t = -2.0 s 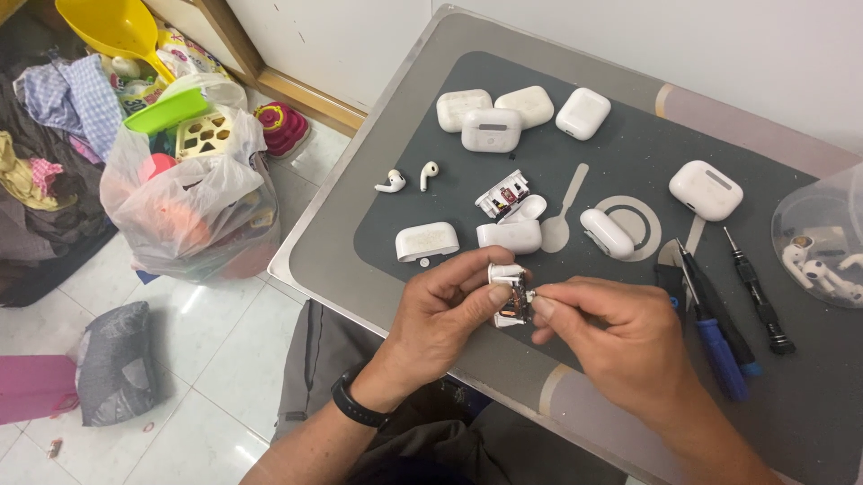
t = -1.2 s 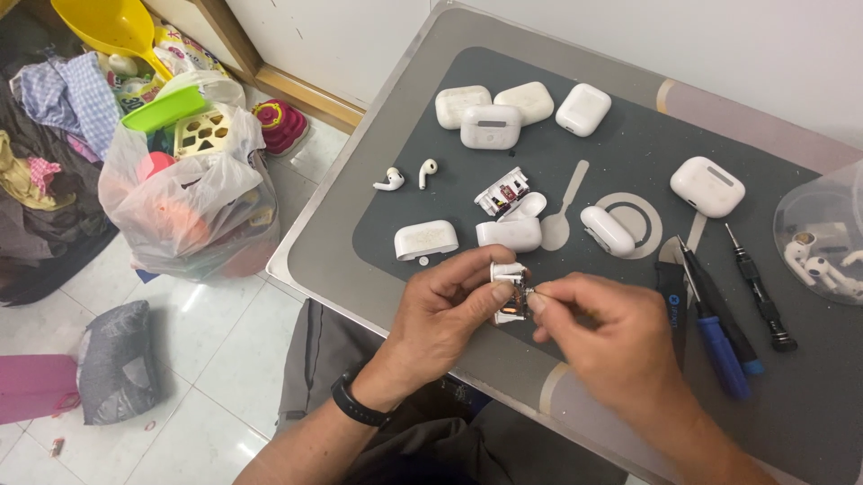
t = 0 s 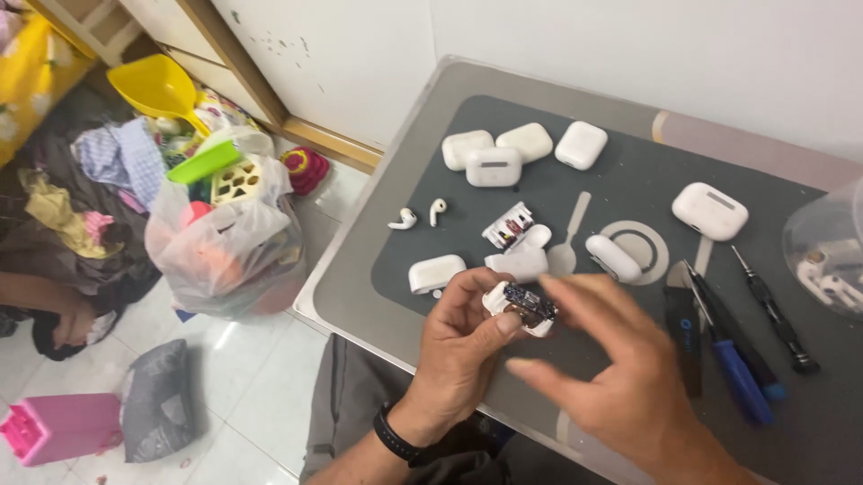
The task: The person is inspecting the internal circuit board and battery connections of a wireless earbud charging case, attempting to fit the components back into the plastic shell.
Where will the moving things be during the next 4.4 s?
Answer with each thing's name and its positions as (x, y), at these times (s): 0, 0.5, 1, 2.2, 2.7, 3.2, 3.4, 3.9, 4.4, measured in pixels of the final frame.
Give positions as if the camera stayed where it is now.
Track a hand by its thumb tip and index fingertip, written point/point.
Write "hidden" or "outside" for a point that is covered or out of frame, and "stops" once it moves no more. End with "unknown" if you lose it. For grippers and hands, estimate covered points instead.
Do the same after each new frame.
earbud case inner assembly with blue circuit board: (522, 307) (528, 317) (521, 329) stops
left hand: (513, 317)/(505, 285) (517, 321)/(508, 272) (501, 315)/(512, 320) (503, 322)/(512, 326) (490, 331)/(497, 316) (514, 355)/(493, 310) (510, 350)/(491, 312) (508, 355)/(495, 309) (492, 336)/(496, 318)
right hand: (514, 360)/(541, 280) (543, 328)/(542, 301) (524, 351)/(515, 329) (524, 343)/(515, 312) (517, 341)/(510, 321) (523, 350)/(515, 318) (522, 351)/(516, 320) (523, 350)/(518, 316) (517, 343)/(508, 316)

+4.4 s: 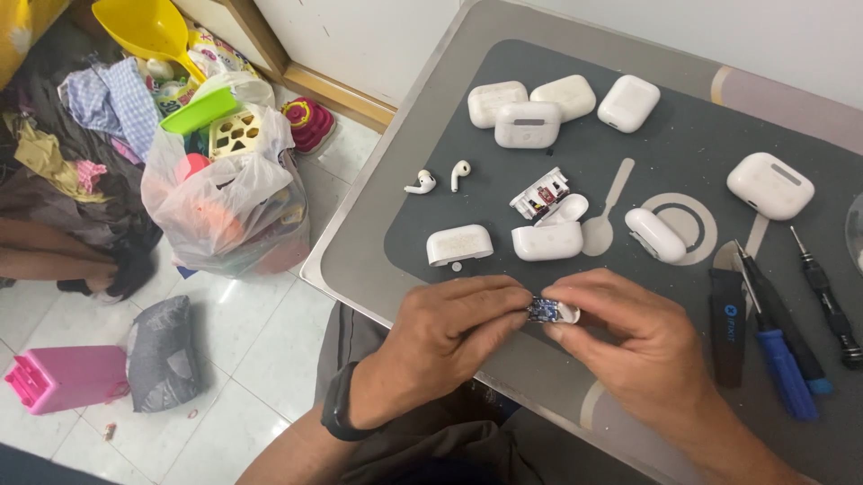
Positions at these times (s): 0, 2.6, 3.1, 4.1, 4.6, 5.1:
earbud case inner assembly with blue circuit board: (552, 311) (565, 294) (563, 306) stops
tiny silver metal connector: hidden (471, 299) hidden hidden hidden (530, 300)
left hand: (525, 319)/(530, 299) (306, 440)/(344, 427) (445, 309)/(478, 304) (488, 326)/(501, 309) (480, 318)/(479, 326) (527, 307)/(536, 291)
right hand: (547, 325)/(541, 296) (575, 313)/(568, 274) (572, 324)/(569, 281) (572, 324)/(566, 288) (570, 325)/(568, 292) (572, 328)/(568, 285)

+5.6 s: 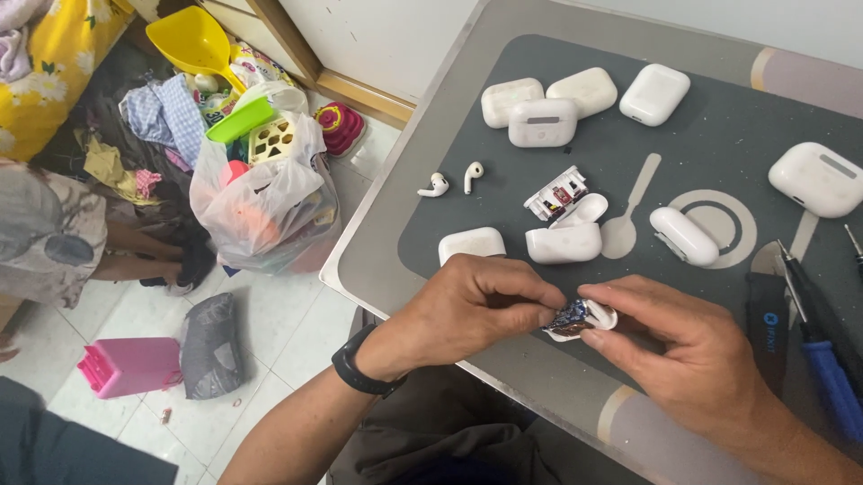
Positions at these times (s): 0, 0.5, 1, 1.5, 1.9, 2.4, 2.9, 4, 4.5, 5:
earbud case inner assembly with blue circuit board: (578, 318) (582, 320) (576, 327) (590, 331) (591, 340) (586, 352) (587, 356) (586, 361) (589, 357) (622, 326)
left hand: (549, 314)/(565, 305) (542, 312)/(545, 311) (538, 307)/(531, 310) (523, 330)/(530, 338) (555, 350)/(561, 326) (556, 362)/(564, 334) (554, 359)/(563, 344) (550, 376)/(565, 347) (557, 366)/(565, 342) (577, 371)/(576, 324)
right hand: (588, 336)/(584, 290) (591, 337)/(587, 295) (592, 340)/(587, 293) (618, 330)/(593, 291) (617, 328)/(582, 300) (600, 342)/(573, 308) (603, 342)/(573, 316) (603, 350)/(574, 321) (607, 344)/(579, 316) (649, 324)/(635, 283)

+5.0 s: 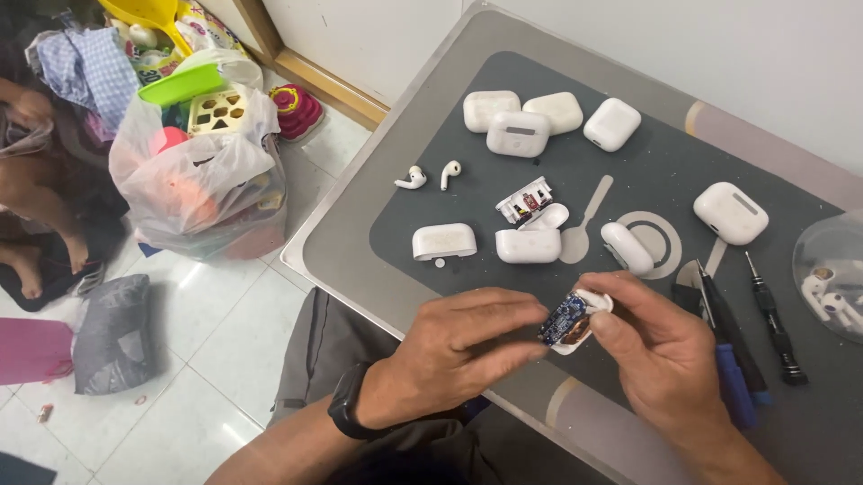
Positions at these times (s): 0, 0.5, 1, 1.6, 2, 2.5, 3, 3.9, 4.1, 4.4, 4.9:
earbud case inner assembly with blue circuit board: (573, 321) (573, 316) (573, 316) (574, 312) (574, 314) (573, 299) (569, 304) (584, 305) stops
tiny silver metal connector: hidden hidden hidden hidden hidden (494, 334) (505, 328) (464, 268) (468, 267) (496, 282) (504, 282)
left hand: (543, 353)/(545, 311) (548, 344)/(545, 278) (547, 337)/(552, 280) (552, 339)/(555, 295) (553, 343)/(556, 307) (490, 327)/(486, 320) (500, 326)/(495, 335) (461, 270)/(460, 279) (463, 268)/(466, 276) (488, 279)/(496, 290) (498, 285)/(508, 286)
right hand: (597, 319)/(587, 283) (583, 327)/(589, 277) (571, 335)/(587, 268) (586, 327)/(580, 282) (587, 330)/(581, 284) (587, 306)/(579, 270) (580, 308)/(572, 275) (594, 317)/(595, 273) (593, 319)/(595, 276) stops

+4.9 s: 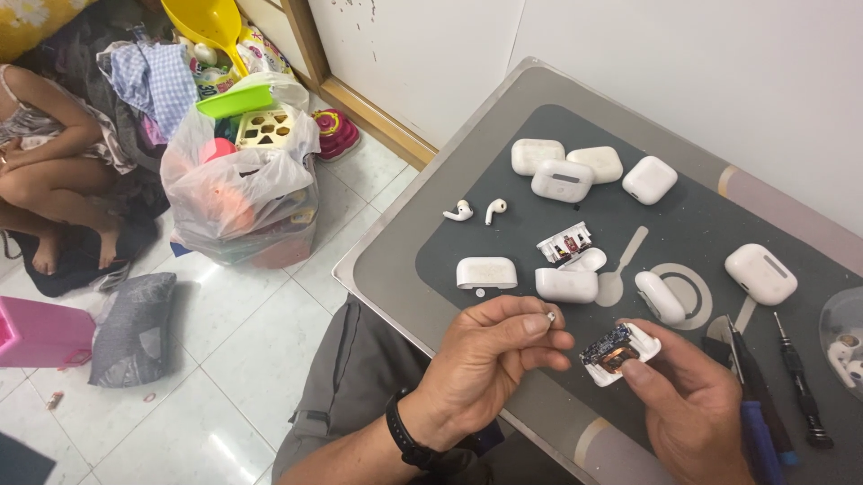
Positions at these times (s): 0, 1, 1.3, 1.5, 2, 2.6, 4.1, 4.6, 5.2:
tiny silver metal connector: (552, 317) (541, 324) (543, 324) (542, 323) (543, 322) (552, 325) (592, 349) stops
left hand: (545, 319)/(554, 321) (536, 322)/(526, 336) (536, 323)/(532, 331) (537, 321)/(532, 330) (538, 320)/(533, 331) (545, 325)/(542, 328) (584, 353)/(588, 342) stops

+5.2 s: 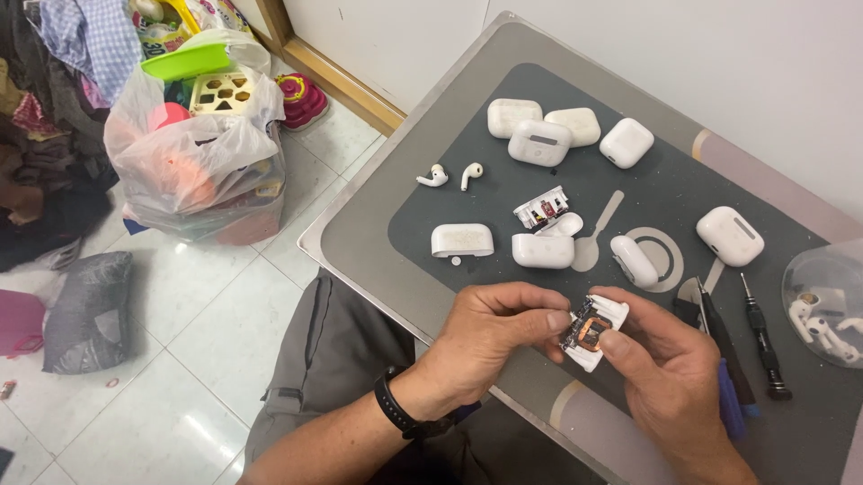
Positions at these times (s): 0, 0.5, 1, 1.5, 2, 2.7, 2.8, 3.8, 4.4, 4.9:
left hand: (564, 318)/(569, 310) (561, 317)/(572, 307) (557, 317)/(572, 307) (553, 319)/(573, 309) (549, 318)/(561, 314) (528, 323)/(531, 318) (534, 323)/(537, 311) (578, 346)/(575, 337) (571, 343)/(580, 339) (573, 342)/(571, 333)
right hand: (606, 336)/(600, 294) (608, 335)/(600, 294) (607, 337)/(598, 294) (603, 340)/(601, 296) (593, 340)/(587, 300) (618, 322)/(595, 278) (618, 324)/(594, 277) (606, 340)/(591, 285) stops

